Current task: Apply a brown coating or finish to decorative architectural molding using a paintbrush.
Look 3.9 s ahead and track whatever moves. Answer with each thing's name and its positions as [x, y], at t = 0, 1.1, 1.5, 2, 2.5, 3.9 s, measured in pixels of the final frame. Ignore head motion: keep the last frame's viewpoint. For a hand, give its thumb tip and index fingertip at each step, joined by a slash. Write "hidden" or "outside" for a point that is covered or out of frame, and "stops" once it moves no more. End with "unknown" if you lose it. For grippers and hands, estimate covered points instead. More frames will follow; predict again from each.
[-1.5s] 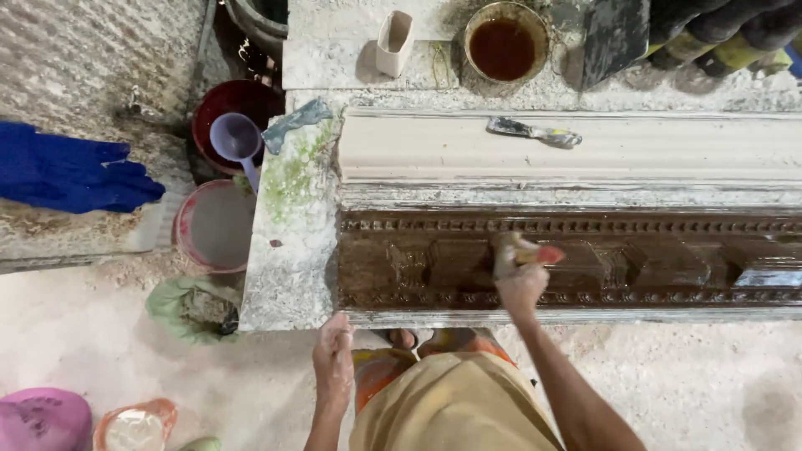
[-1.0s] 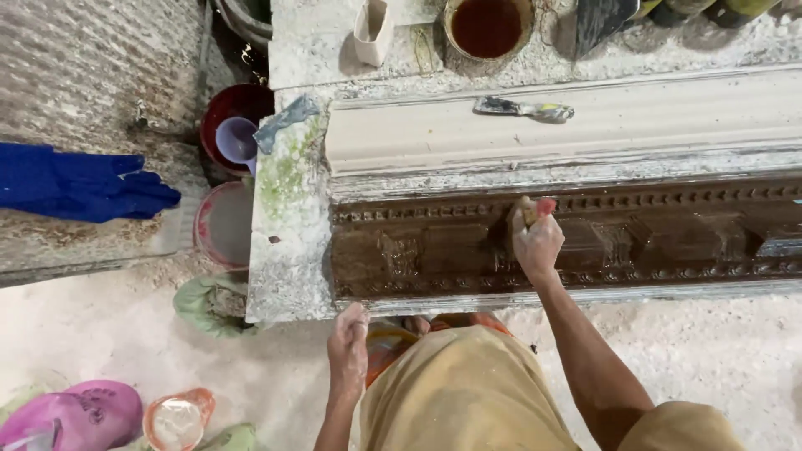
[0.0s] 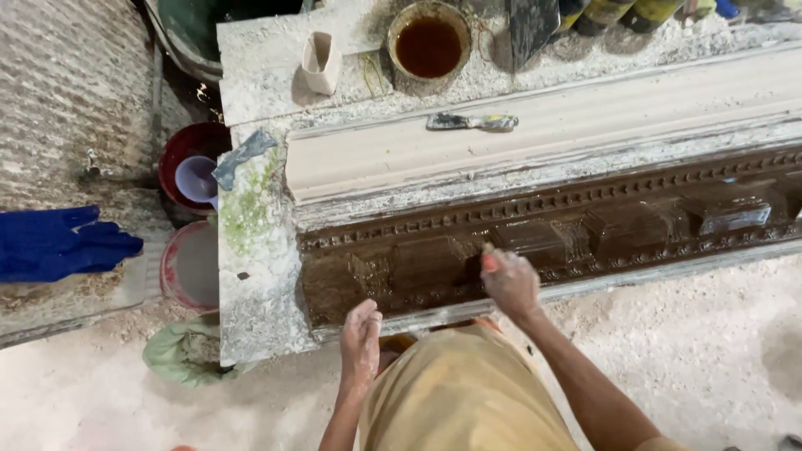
paintbrush with red-tipped handle: [487, 258] [579, 222] [604, 213] [594, 216] [614, 216] [706, 192]
left hand: [376, 317]/[374, 300] [405, 294]/[400, 280] [429, 293]/[421, 282] [469, 272]/[462, 259] [461, 280]/[457, 268] [596, 234]/[579, 223]
right hand: [489, 253]/[494, 249] [570, 216]/[569, 222] [592, 216]/[591, 212] [592, 218]/[590, 202] [614, 211]/[610, 220] [707, 199]/[706, 187]

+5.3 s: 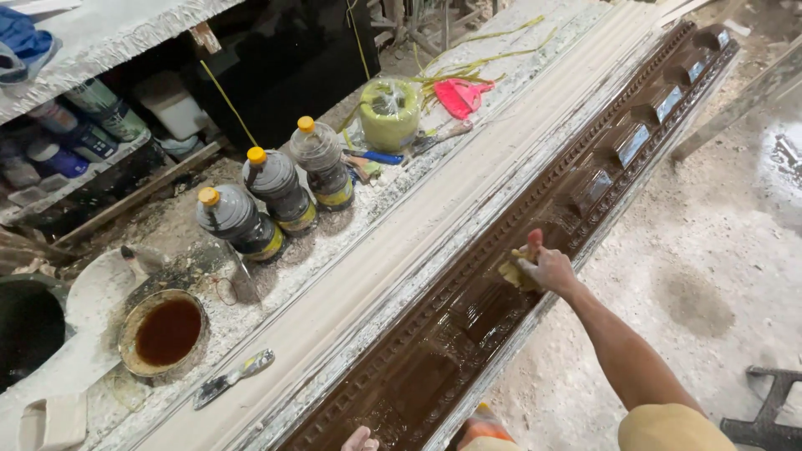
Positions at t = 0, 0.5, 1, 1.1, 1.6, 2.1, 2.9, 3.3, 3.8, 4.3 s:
paintbrush with red-tipped handle: [524, 258] [502, 242] [534, 209] [545, 195] [563, 176] [493, 244] [323, 421] [351, 413] outside outside
right hand: [511, 265]/[518, 259] [504, 237]/[504, 236] [529, 211]/[529, 212] [538, 194]/[546, 194] [543, 180]/[547, 180] [495, 246]/[482, 250] [335, 427]/[311, 421] [355, 411]/[332, 413] outside outside

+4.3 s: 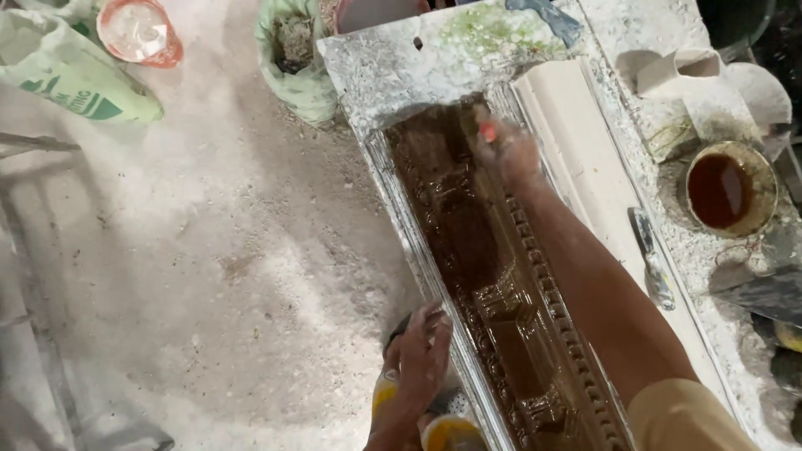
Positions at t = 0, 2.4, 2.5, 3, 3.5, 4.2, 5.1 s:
paintbrush with red-tipped handle: [481, 127] [532, 206] [511, 191] [489, 95] [553, 303] [593, 352] [622, 450]
left hand: [449, 329]/[439, 305] [457, 235]/[417, 206] [457, 235]/[417, 206] [454, 230]/[416, 203] [461, 233]/[421, 203] [460, 230]/[428, 205] [492, 295]/[465, 255]
right hand: [483, 130]/[479, 134] [515, 209]/[519, 213] [506, 193]/[513, 199] [471, 107]/[484, 119] [549, 302]/[555, 303] [591, 349]/[589, 353] [613, 445]/[621, 443]

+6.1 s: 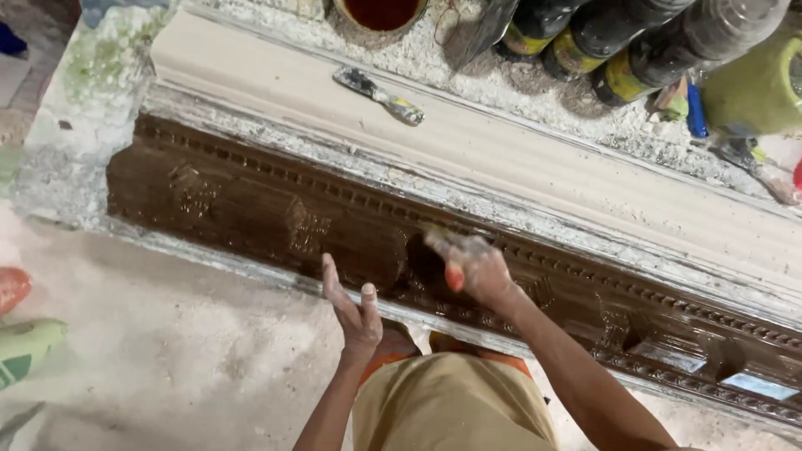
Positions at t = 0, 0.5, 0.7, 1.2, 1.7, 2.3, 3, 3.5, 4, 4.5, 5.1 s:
paintbrush with red-tipped handle: [445, 254] [503, 265] [530, 285] [586, 293] [638, 309] [703, 341] [657, 318] [684, 339] [697, 329] [770, 363] outside
left hand: [367, 285]/[331, 263] [448, 322]/[404, 300] [476, 340]/[434, 317] [524, 338]/[481, 306] [549, 343]/[506, 309] [560, 336]/[521, 298] [608, 322]/[587, 270] [686, 338]/[651, 289] [775, 353]/[746, 301] [750, 338]/[712, 289] outside
right hand: [447, 259]/[444, 248] [508, 274]/[506, 262] [534, 279]/[529, 270] [587, 296]/[590, 291] [630, 307]/[630, 303] [703, 336]/[709, 344] [650, 323]/[650, 321] [688, 344]/[690, 342] [695, 340]/[700, 335] [784, 363]/[788, 360] outside

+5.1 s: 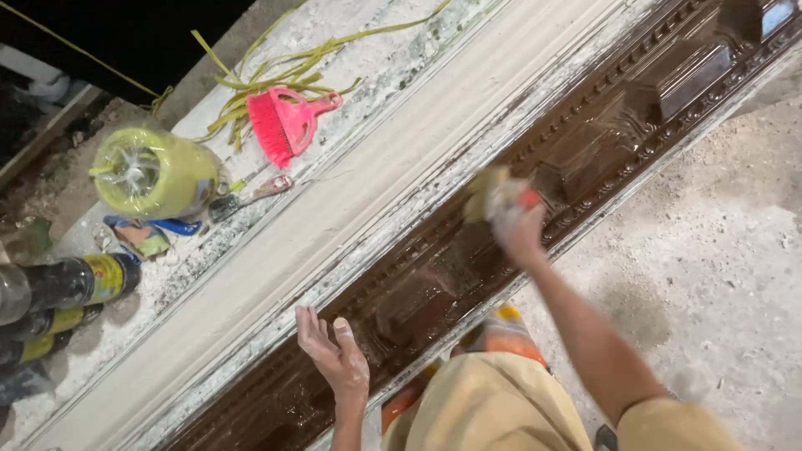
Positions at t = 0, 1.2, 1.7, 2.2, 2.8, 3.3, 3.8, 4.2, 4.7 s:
paintbrush with red-tipped handle: [500, 195] [746, 3] outside outside outside outside outside outside outside
left hand: [340, 329]/[300, 317] [464, 206]/[423, 199] [542, 140]/[498, 130] [530, 155]/[480, 149] [560, 151]/[504, 152] [565, 181]/[515, 181] [593, 147]/[543, 142] [604, 152]/[556, 146] [599, 200]/[546, 203]
right hand: [497, 191]/[495, 188] [736, 6]/[729, 13] outside outside outside/[757, 7] outside outside outside outside

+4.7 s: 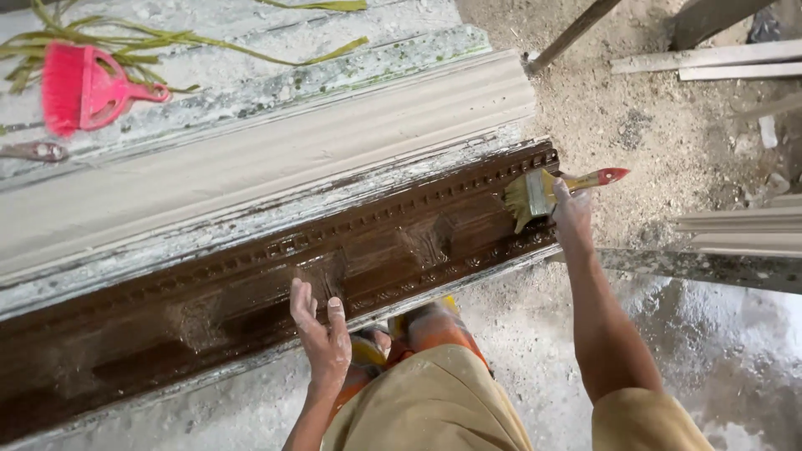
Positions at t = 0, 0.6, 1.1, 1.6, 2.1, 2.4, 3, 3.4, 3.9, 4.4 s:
paintbrush with red-tipped handle: [559, 189] [537, 186] [470, 195] [431, 193] [408, 198] [424, 207] [401, 219] [356, 235] [319, 219] [314, 231]
left hand: [335, 305]/[302, 286] [392, 317]/[356, 314] [452, 289]/[415, 287] [446, 318]/[407, 319] [435, 339]/[400, 344] [427, 352]/[394, 362] [427, 354]/[390, 361] [429, 375]/[394, 388] [400, 409]/[373, 420] [345, 407]/[313, 421]
right hand: [555, 183]/[556, 179] [530, 184]/[532, 184] [464, 188]/[467, 194] [427, 194]/[436, 206] [402, 206]/[417, 208] [424, 208]/[414, 191] [405, 214]/[404, 209] [350, 240]/[352, 236] [307, 227]/[315, 224] [308, 237]/[319, 219]

